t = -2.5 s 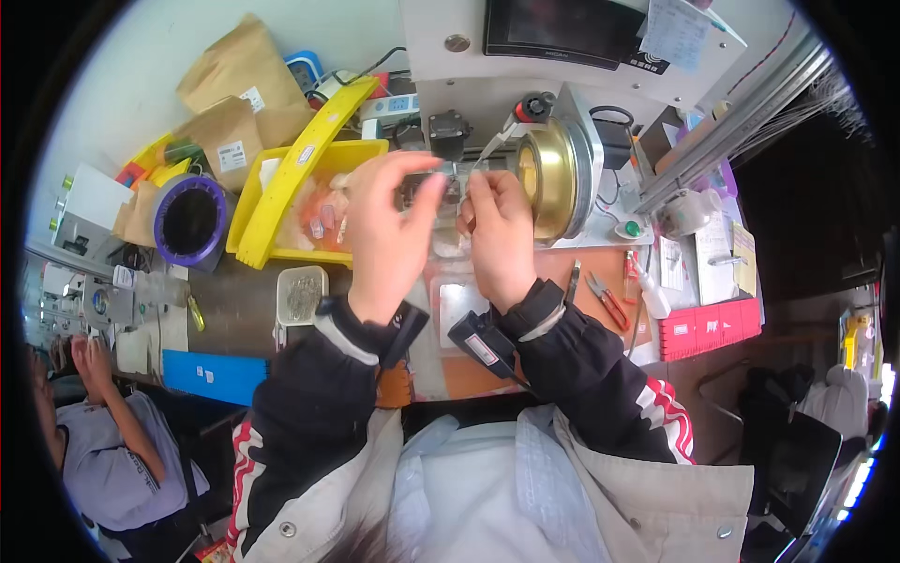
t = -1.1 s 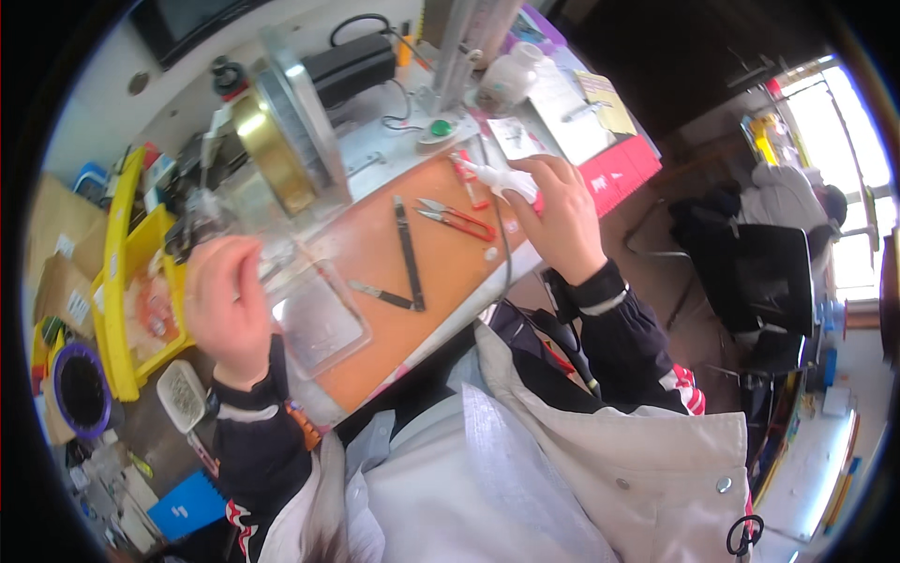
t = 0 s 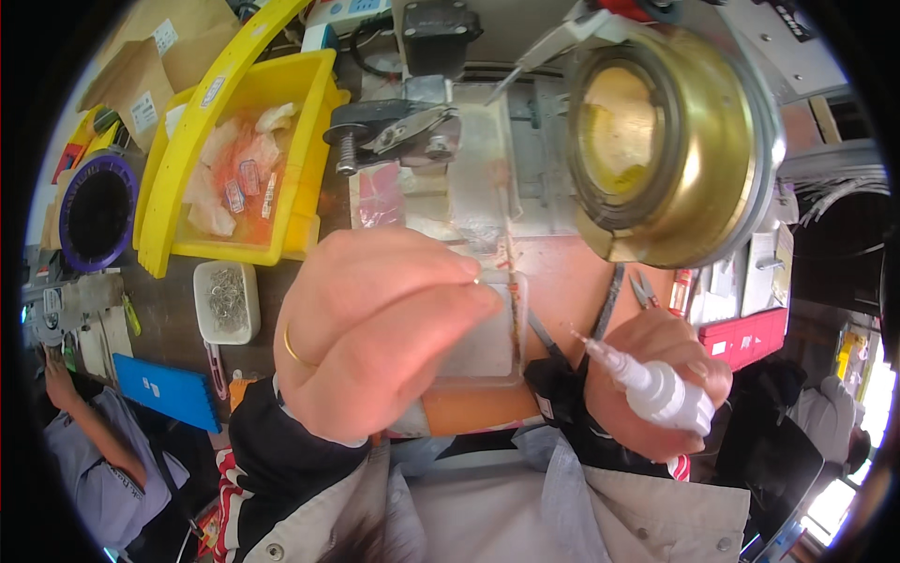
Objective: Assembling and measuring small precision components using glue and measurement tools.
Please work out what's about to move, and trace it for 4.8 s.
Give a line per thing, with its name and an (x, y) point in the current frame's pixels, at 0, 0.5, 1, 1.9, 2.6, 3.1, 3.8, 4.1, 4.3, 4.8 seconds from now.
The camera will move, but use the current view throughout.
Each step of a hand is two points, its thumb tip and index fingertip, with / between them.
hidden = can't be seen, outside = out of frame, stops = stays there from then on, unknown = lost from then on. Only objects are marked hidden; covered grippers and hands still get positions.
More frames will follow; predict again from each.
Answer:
white glue bottle with needle tip: (658, 391) (638, 379) (639, 374) (639, 371) (647, 374) (660, 351) (703, 332) stops
long black utility knife: (606, 310) (606, 310) (606, 310) (606, 310) (606, 310) (606, 310) (606, 310) (600, 319) (680, 363) (649, 383)
small fishing hook with red wrap and line: (477, 281) (504, 287) (509, 285) (509, 284) (507, 282) (440, 215) (443, 209) (446, 228) (487, 251) (508, 270)
left hand: (446, 298)/(473, 280) (460, 299)/(465, 308) (473, 300)/(468, 306) (477, 303)/(468, 306) (465, 299)/(465, 305) (410, 229)/(420, 222) (409, 223)/(414, 214) (419, 230)/(416, 225) (445, 239)/(451, 235) (466, 262)/(477, 267)
right hand: (675, 482)/(687, 366) (655, 455)/(668, 358) (659, 441)/(672, 355) (659, 453)/(663, 344) (678, 452)/(684, 341) (628, 370)/(678, 333) (633, 356)/(658, 318) (599, 319)/(603, 290) (676, 352)/(646, 333) (675, 488)/(652, 374)

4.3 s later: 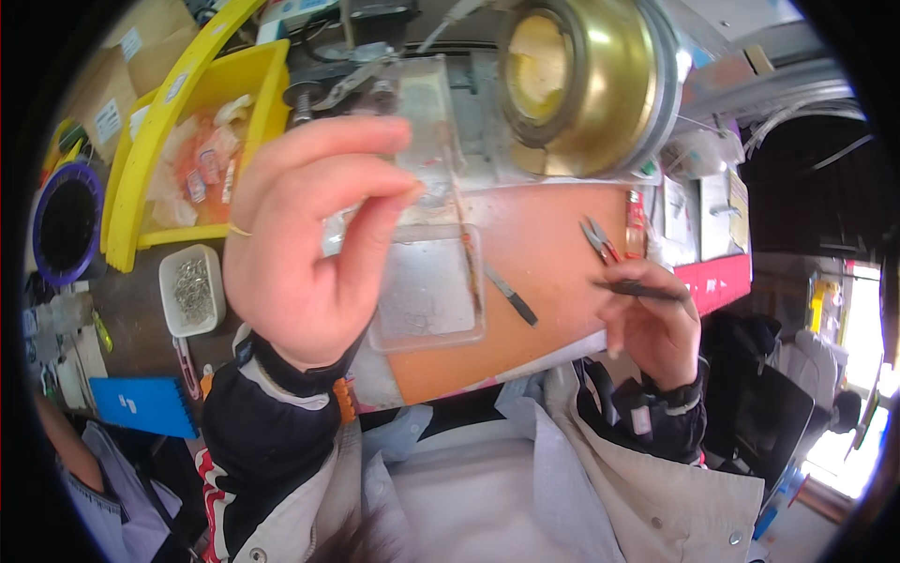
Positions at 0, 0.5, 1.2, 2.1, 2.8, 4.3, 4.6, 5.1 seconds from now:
long black utility knife: (641, 291) (602, 274) (524, 249) (609, 301) (576, 287) stops
small fishing hook with red wrap and line: (422, 186) (442, 195) (430, 182) (449, 186) outside (745, 400) (736, 388) (690, 149)
left hand: (382, 183)/(385, 172) (403, 199)/(410, 191) (424, 203)/(412, 190) (430, 212)/(440, 204) outside (717, 397)/(767, 408) (705, 367)/(744, 409) (622, 90)/(742, 153)
right hand: (637, 286)/(602, 273) (663, 395)/(609, 286) (525, 352)/(495, 287) (598, 307)/(603, 268) (658, 103)/(658, 69) (717, 408)/(742, 398) (655, 290)/(679, 264) (741, 198)/(733, 193)

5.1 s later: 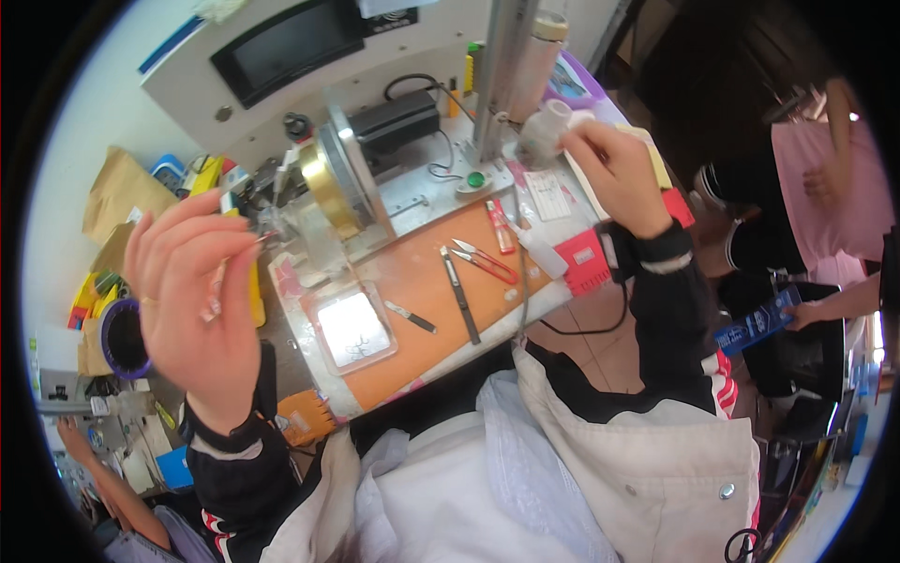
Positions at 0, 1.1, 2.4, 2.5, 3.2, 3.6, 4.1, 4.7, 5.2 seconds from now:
small fishing hook with red wrap and line: (264, 238) (563, 335) hidden hidden (578, 298) (570, 293) (566, 296) hidden hidden
left hand: (241, 245)/(239, 248) (550, 336)/(558, 331) (556, 304)/(587, 259) (556, 304)/(587, 259) (550, 295)/(581, 258) stops
right hand: (565, 148)/(565, 148) (563, 349)/(569, 336) (692, 232)/(689, 233) (691, 233)/(688, 234) (583, 304)/(588, 303) (574, 302)/(579, 299) (572, 309)/(579, 301) (571, 321)/(580, 287) (577, 317)/(583, 284)

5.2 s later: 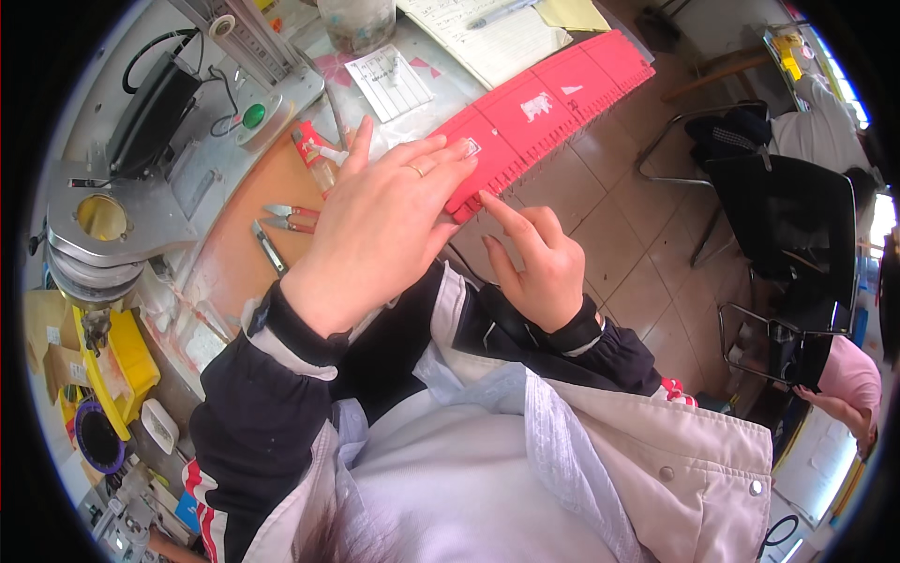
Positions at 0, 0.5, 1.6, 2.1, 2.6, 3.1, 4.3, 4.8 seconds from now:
right hand: (494, 242)/(486, 199) (501, 233)/(498, 185) (516, 220)/(520, 171) (521, 212)/(525, 163) (534, 202)/(544, 153) (541, 191)/(553, 144) (557, 179)/(583, 131) (557, 175)/(579, 126)

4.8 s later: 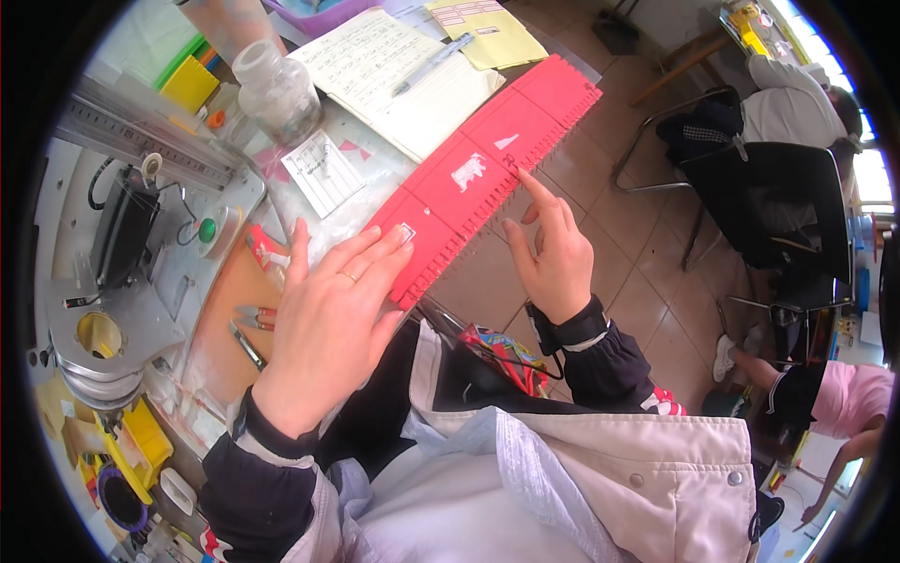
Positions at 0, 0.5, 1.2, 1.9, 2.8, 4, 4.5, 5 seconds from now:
left hand: (388, 313)/(403, 253) (375, 306)/(401, 256) (363, 309)/(398, 255) unknown
right hand: (511, 228)/(524, 175) (514, 225)/(530, 171) (522, 215)/(533, 167) (531, 201)/(545, 152) (545, 181)/(561, 138) (556, 163)/(573, 126) (555, 158)/(570, 124) (567, 151)/(576, 121)

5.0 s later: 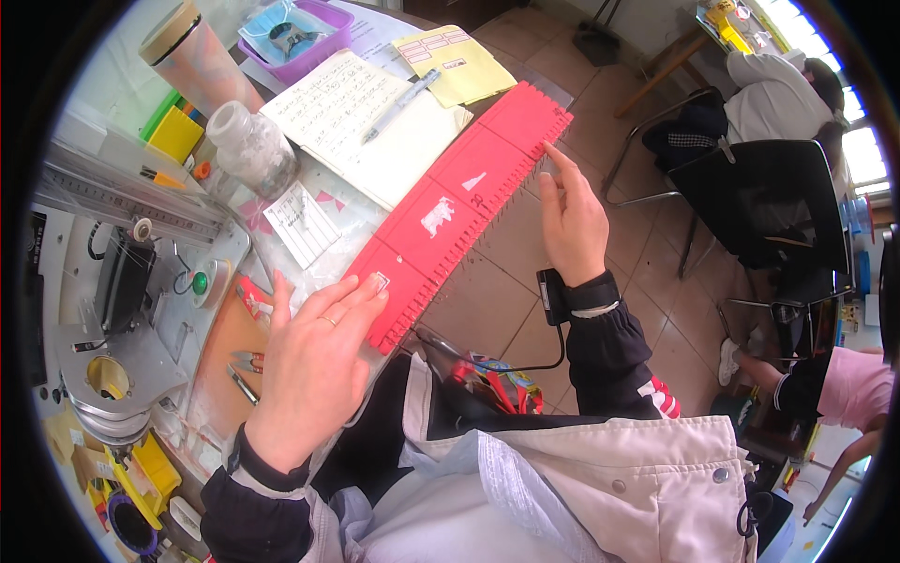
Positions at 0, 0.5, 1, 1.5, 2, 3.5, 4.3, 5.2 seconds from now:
right hand: (541, 179)/(549, 147) (539, 177)/(551, 144) (539, 171)/(554, 138) (544, 161)/(562, 131) (545, 155)/(561, 126) (394, 322)/(365, 303) (319, 424)/(288, 417) (324, 415)/(297, 409)

